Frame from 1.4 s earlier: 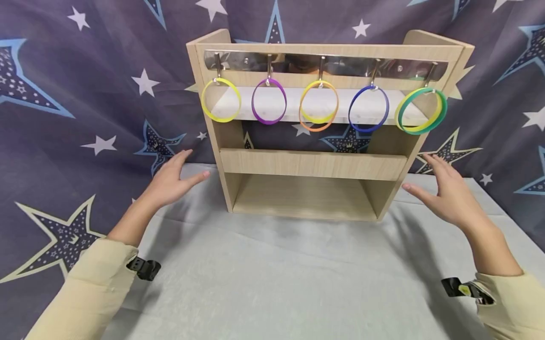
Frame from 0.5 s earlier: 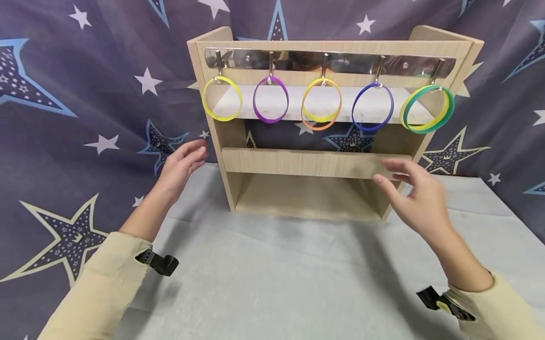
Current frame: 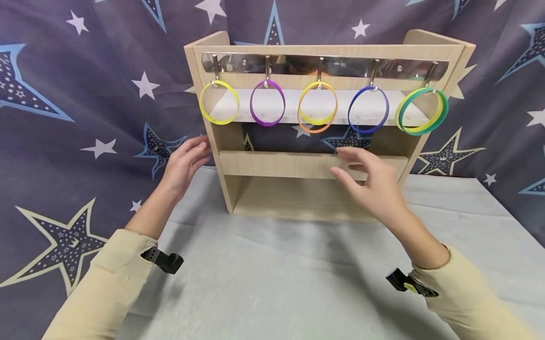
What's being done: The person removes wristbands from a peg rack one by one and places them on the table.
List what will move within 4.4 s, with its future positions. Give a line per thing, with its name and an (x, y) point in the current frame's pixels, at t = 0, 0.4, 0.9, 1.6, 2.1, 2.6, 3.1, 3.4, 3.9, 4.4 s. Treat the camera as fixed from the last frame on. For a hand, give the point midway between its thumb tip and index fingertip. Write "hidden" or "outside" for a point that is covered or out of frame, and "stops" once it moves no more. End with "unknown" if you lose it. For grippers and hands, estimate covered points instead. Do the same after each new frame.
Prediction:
right hand: (330, 160) (309, 158) (298, 156) (279, 146) (268, 144) (253, 140) (236, 124) (232, 120) (230, 114) (229, 111)

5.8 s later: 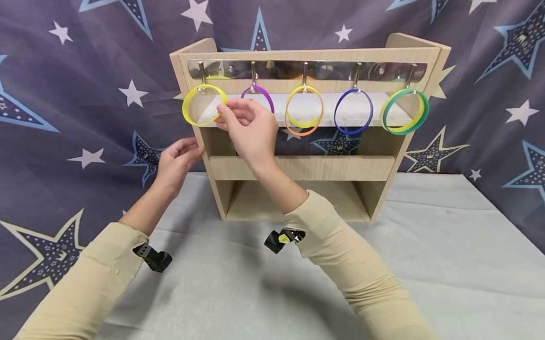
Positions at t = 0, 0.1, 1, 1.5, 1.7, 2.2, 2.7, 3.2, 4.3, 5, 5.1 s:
yellow wristband: (205, 105) (203, 104) (202, 130) (212, 166) (216, 177) (218, 202) (217, 227) (217, 242) (217, 254) stops
right hand: (217, 106) (216, 106) (217, 129) (225, 162) (227, 172) (227, 196) (225, 219) (225, 235) (222, 245) (226, 243) (226, 241)

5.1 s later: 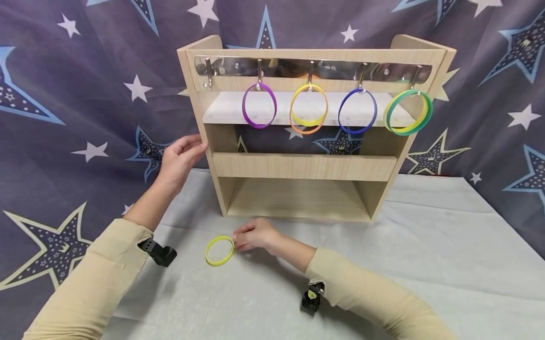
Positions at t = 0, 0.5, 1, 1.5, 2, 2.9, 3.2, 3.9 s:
purple wristband: (259, 106) (259, 106) (259, 106) (259, 106) (259, 106) (256, 107) (256, 106) (243, 110)
right hand: (228, 237) (233, 215) (239, 187) (253, 156) (269, 129) (260, 123) (260, 120) (254, 124)

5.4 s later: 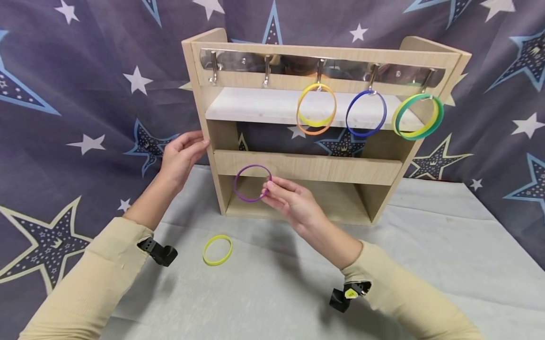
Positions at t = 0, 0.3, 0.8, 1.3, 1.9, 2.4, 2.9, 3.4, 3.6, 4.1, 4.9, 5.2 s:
purple wristband: (252, 183) (254, 189) (255, 199) (254, 222) (251, 240) (250, 248) (248, 250) stops
right hand: (263, 183) (263, 190) (264, 200) (262, 220) (259, 236) (256, 242) (253, 244) (257, 242) (258, 242) (265, 233) (284, 200) (292, 188)

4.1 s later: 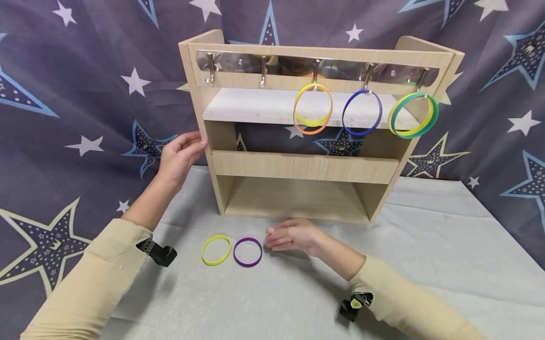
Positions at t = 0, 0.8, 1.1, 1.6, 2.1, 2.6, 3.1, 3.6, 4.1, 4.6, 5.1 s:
orange wristband: (313, 110) (313, 110) (313, 110) (313, 110) (313, 110) (313, 109) (315, 108) (319, 104) (322, 101) (316, 114) (306, 141)
right hand: (264, 233) (282, 199) (289, 187) (298, 165) (307, 144) (310, 129) (315, 124) (318, 118) (323, 114) (320, 124) (313, 145)

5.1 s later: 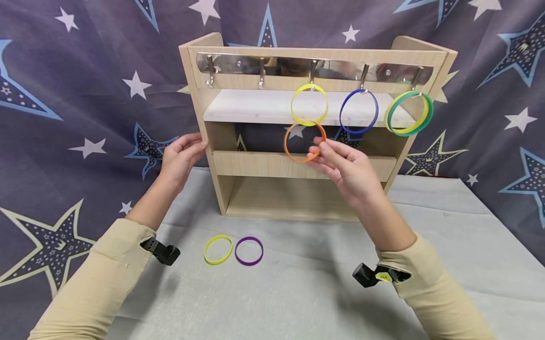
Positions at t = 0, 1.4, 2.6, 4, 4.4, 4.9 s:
orange wristband: (305, 141) (283, 200) (279, 245) (278, 252) stops
right hand: (311, 144) (290, 198) (283, 241) (284, 246) (286, 245) (291, 221)

